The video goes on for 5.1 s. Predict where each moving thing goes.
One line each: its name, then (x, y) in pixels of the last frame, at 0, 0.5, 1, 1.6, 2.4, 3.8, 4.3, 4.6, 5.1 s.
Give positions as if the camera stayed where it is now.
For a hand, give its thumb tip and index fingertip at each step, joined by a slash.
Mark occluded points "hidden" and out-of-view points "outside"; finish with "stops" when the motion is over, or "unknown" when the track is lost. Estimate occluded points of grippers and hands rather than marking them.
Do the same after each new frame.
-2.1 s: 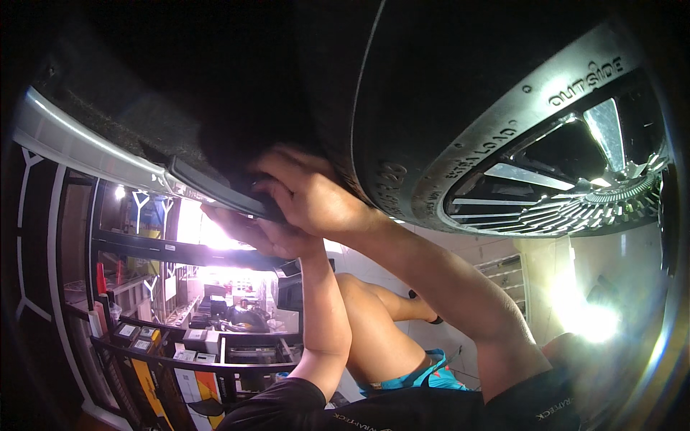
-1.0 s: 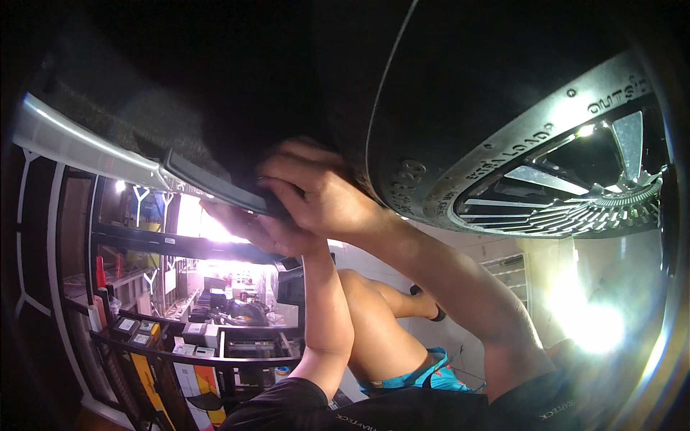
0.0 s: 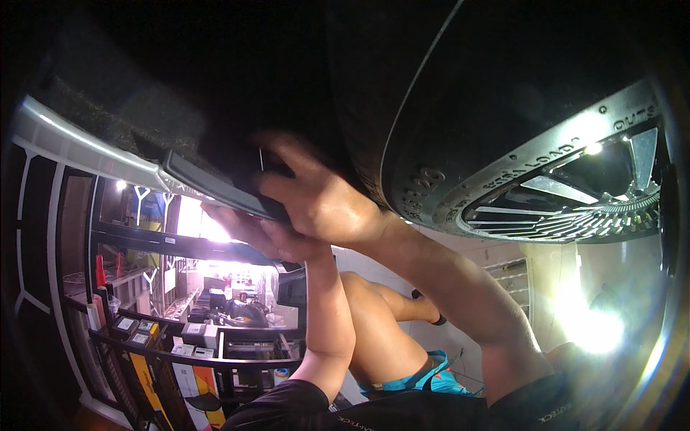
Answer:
thin metal hex key: (263, 162) (262, 163) (256, 164) (261, 166) (269, 169) hidden (259, 148) hidden hidden
left hand: (260, 215)/(228, 192) (258, 180)/(242, 179) (248, 214)/(231, 192) (269, 215)/(224, 198) (276, 223)/(226, 198) (250, 230)/(227, 197) (258, 225)/(228, 193) stops
right hand: (283, 201)/(261, 186) (275, 198)/(256, 183) (270, 198)/(257, 190) (268, 183)/(254, 177) (285, 173)/(275, 170) (276, 200)/(260, 188) (282, 212)/(271, 194) (274, 209)/(263, 189) (274, 183)/(256, 179)

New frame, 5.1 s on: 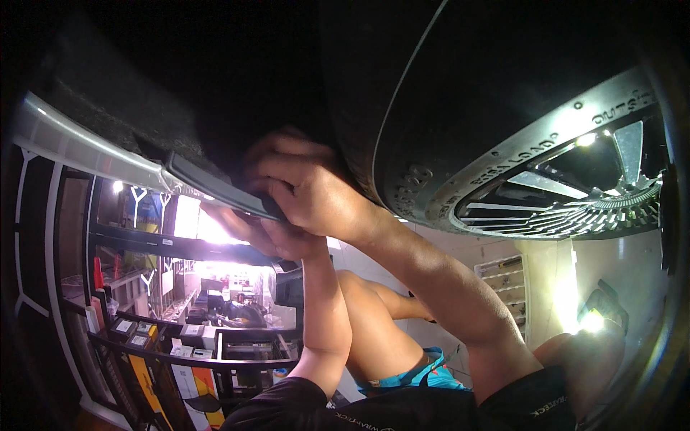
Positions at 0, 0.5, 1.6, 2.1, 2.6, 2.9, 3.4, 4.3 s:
left hand: (258, 225)/(225, 198) (262, 227)/(218, 198) (375, 241)/(370, 215) (318, 224)/(323, 203) (313, 217)/(319, 206) (309, 224)/(313, 217) (317, 217)/(327, 198) (124, 163)/(98, 174)
right hand: (272, 183)/(254, 179) (273, 192)/(261, 187) (252, 181)/(265, 177) (268, 177)/(261, 171) (254, 164)/(264, 162) (259, 161)/(259, 160) (267, 157)/(271, 166) (252, 184)/(233, 169)

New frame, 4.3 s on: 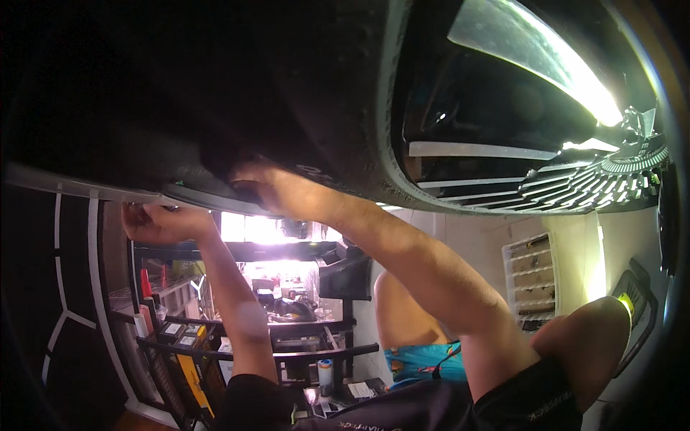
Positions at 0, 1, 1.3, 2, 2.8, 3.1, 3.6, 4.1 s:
thin metal hex key: hidden (253, 149) (237, 167) (236, 168) (234, 170) (224, 166) (233, 160) (242, 146)
left hand: (149, 188)/(130, 200) (148, 205)/(129, 198) (151, 205)/(132, 198) (157, 202)/(130, 198) (160, 199)/(133, 195) (158, 202)/(133, 196) (159, 201)/(134, 196) (163, 197)/(140, 190)
right hand: (258, 190)/(241, 179) (268, 182)/(263, 168) (259, 185)/(254, 180) (251, 183)/(242, 175) (268, 183)/(266, 184) (264, 183)/(262, 180) (256, 184)/(265, 179) (262, 182)/(260, 173)

